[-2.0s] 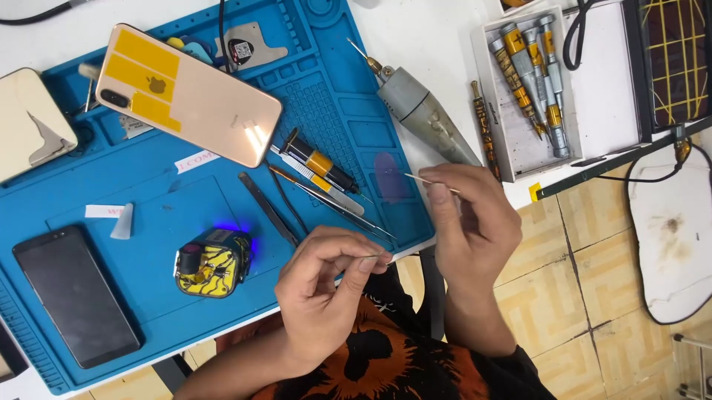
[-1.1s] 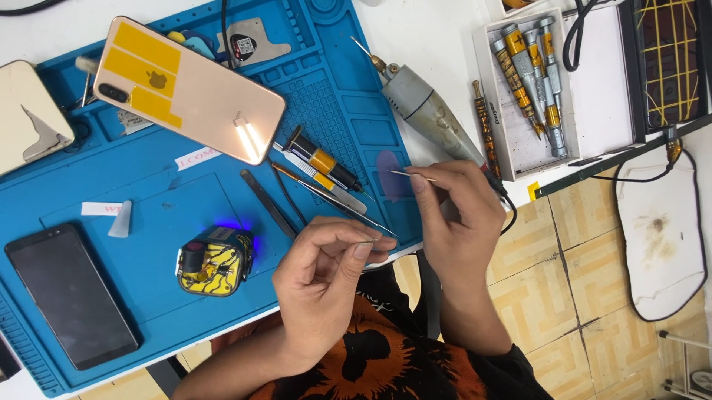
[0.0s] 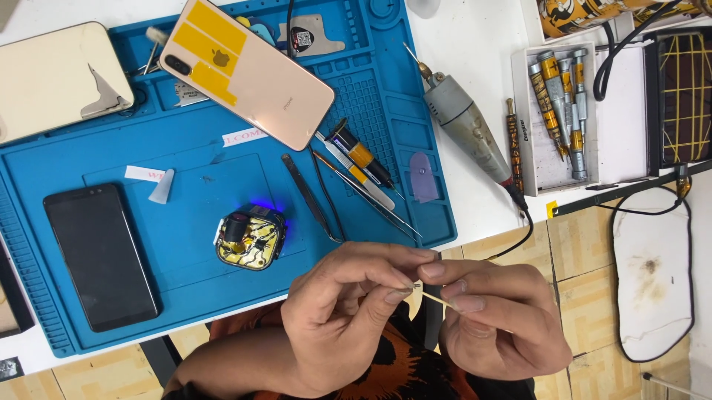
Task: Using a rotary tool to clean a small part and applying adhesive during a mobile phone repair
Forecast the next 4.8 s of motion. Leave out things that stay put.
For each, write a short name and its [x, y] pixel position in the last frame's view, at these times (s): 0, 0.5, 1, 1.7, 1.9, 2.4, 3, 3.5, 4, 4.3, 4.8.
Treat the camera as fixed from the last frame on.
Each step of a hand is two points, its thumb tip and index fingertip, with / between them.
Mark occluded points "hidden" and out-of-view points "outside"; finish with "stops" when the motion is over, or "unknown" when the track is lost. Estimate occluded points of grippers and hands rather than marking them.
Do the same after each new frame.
wooden toothpick: [456, 308] [451, 302] [451, 301] [510, 269] [474, 198] [447, 180] [454, 301] [439, 297] stops
tiny metal phone part: [411, 286] [409, 287] [409, 287] [398, 280] [389, 259] [386, 251] [396, 282] [387, 284] stops
left hand: [398, 287]/[403, 279] [395, 289]/[399, 279] [396, 290]/[399, 279] [393, 279]/[394, 275] [385, 257]/[386, 255] [381, 254]/[381, 246] [389, 285]/[385, 276] [380, 286]/[377, 278] stops
right hand: [477, 314]/[466, 301] [469, 314]/[461, 299] [467, 312]/[458, 295] [523, 251]/[500, 265] [480, 195]/[471, 191] [447, 177]/[443, 171] [474, 315]/[461, 296] [454, 312]/[447, 298] [451, 311]/[441, 296] [456, 319]/[447, 298] [455, 313]/[448, 297]

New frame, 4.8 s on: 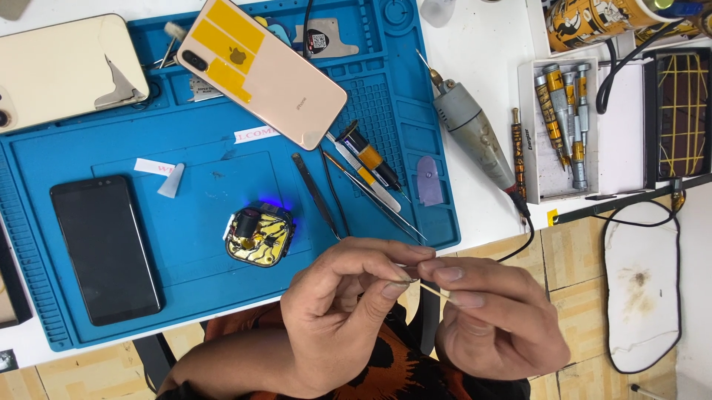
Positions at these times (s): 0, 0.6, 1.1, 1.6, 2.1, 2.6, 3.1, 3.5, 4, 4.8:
wooden toothpick: [454, 300] [476, 205] [497, 211] [460, 184] [447, 165] [404, 131] [410, 128] stops
tiny metal phone part: [408, 281] [392, 260] [383, 261] [382, 253] [382, 259] [381, 268] [381, 270] [382, 269] [384, 273] [393, 259]
orange and black patterned craft knife: [517, 154] [517, 154] [517, 154] [517, 154] [517, 154] [517, 154] [517, 154] [517, 154] [511, 146] [545, 243]
left hand: [399, 282]/[396, 273] [380, 259]/[382, 254] [376, 262]/[379, 256] [379, 256]/[379, 249] [377, 262]/[378, 253] [378, 270]/[382, 264] [381, 274]/[381, 267] [383, 271]/[382, 266] [382, 276]/[384, 272] [389, 259]/[391, 254]
right hand: [472, 309]/[463, 295] [479, 195]/[494, 181] [519, 210]/[509, 191] [460, 182]/[464, 174] [448, 170]/[454, 158] [444, 132]/[437, 118] [562, 175]/[563, 160] [567, 175]/[569, 163] [509, 147]/[530, 143] [521, 234]/[507, 222]

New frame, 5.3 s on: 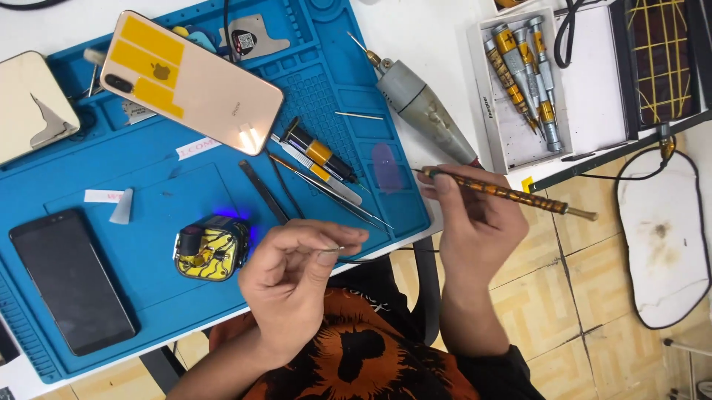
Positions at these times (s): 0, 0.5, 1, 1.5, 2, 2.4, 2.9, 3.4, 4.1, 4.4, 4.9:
tiny metal phone part: [335, 249] [335, 255] [319, 302] outside outside outside outside outside [278, 380] [292, 328] [288, 320]
orange and black patterned craft knife: [506, 193] [475, 181] [540, 316] outside outside outside outside outside [523, 393] [454, 234] [448, 226]
left hand: [332, 249]/[331, 245] [333, 255]/[333, 251] [314, 303]/[318, 296] outside/[280, 392] outside outside outside outside/[266, 393] [265, 380]/[270, 366] [285, 333]/[283, 327] [286, 320]/[280, 317]
right hand: [437, 173]/[444, 171] [409, 166]/[418, 164] [480, 332]/[456, 300] outside outside [387, 393]/outside outside [380, 383]/outside [471, 372]/[469, 364] [409, 206]/[412, 194] [400, 201]/[401, 191]

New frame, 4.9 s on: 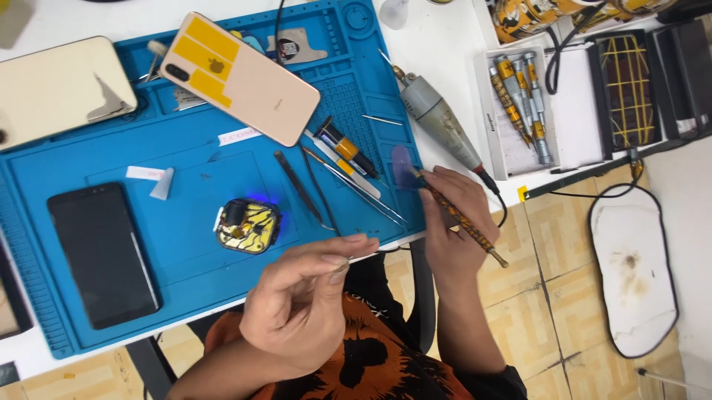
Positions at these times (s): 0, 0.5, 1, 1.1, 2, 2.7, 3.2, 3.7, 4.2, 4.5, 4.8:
tiny metal phone part: [343, 266] [336, 295] [331, 298] [333, 297] [331, 298] [325, 271] [328, 262] [333, 286] [327, 297] stops
orange and black patterned craft knife: [459, 217] [427, 370] [411, 370] [411, 371] [413, 368] [486, 249] [457, 216] [446, 361] [412, 367] [411, 363] [409, 360]
left hand: [339, 268]/[338, 260] [324, 309]/[326, 291] [331, 307]/[320, 295] [331, 307]/[320, 294] [332, 309]/[321, 296] [319, 286]/[314, 267] [324, 276]/[319, 258] [327, 296]/[322, 283] [320, 310]/[314, 293] stops
right hand: [423, 188]/[426, 177] [405, 348]/[417, 329] [388, 335]/[397, 326] [390, 333]/[398, 329] [381, 340]/[397, 328] [441, 207]/[449, 200] [420, 189]/[425, 176] [428, 356]/[432, 332] [387, 343]/[393, 324] stops

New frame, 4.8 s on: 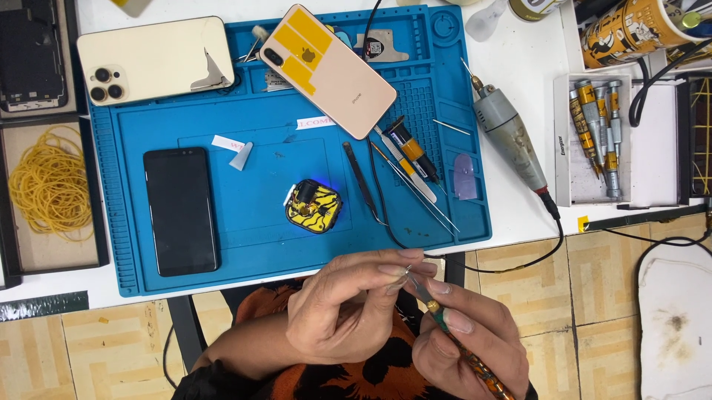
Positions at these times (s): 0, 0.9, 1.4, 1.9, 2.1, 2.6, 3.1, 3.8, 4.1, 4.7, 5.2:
tiny metal phone part: [404, 272] [400, 291] [390, 310] outside outside outside [342, 394] [337, 388] [335, 358] [348, 334] [344, 321]
orange and black patterned craft knife: [467, 356] [561, 200] [552, 197] [568, 362] [525, 396] outside outside [536, 390] [486, 298] [426, 264] [412, 251]
left hand: [397, 284]/[396, 266] [391, 280]/[401, 277] [384, 300]/[391, 297] [343, 398]/[352, 391] outside/[346, 393] outside/[336, 390] [327, 390]/[340, 377] [321, 384]/[335, 370] [330, 348]/[332, 342] [337, 341]/[335, 332] [330, 331]/[332, 321]
right hand: [445, 331]/[455, 315] [509, 191]/[502, 181] [504, 187]/[499, 176] [504, 386]/[532, 317] [462, 399]/[479, 364] outside outside/[462, 394] [467, 399]/[504, 392] [428, 317]/[453, 328] [367, 318]/[409, 299] [360, 312]/[397, 288]

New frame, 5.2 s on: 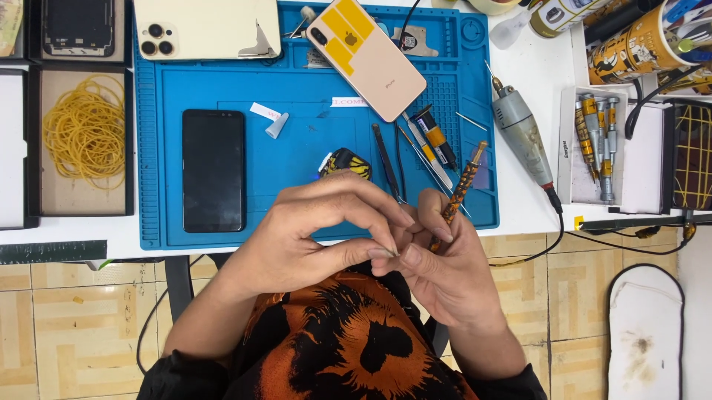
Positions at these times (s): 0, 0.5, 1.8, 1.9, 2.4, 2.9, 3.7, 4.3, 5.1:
tiny metal phone part: [395, 254] [392, 229] [364, 269] [357, 269] [363, 272] [373, 258] [380, 232] [384, 237] [398, 242]
orange and black patterned craft knife: [456, 201] [495, 219] [481, 232] [481, 240] [476, 264] [484, 268] [487, 249] [499, 241] [513, 286]
left hand: [389, 255]/[394, 244] [386, 229]/[390, 219] [360, 262]/[369, 220] [353, 265]/[363, 220] [356, 264]/[361, 221] [373, 250]/[371, 215] [376, 219]/[366, 194] [379, 223]/[363, 202] [392, 248]/[396, 237]
right hand: [408, 250]/[435, 238] [404, 236]/[450, 238] [400, 264]/[442, 259] [397, 269]/[440, 268] [373, 278]/[430, 276] [376, 266]/[436, 272] [385, 241]/[436, 267] [390, 239]/[450, 262] [403, 249]/[458, 279]

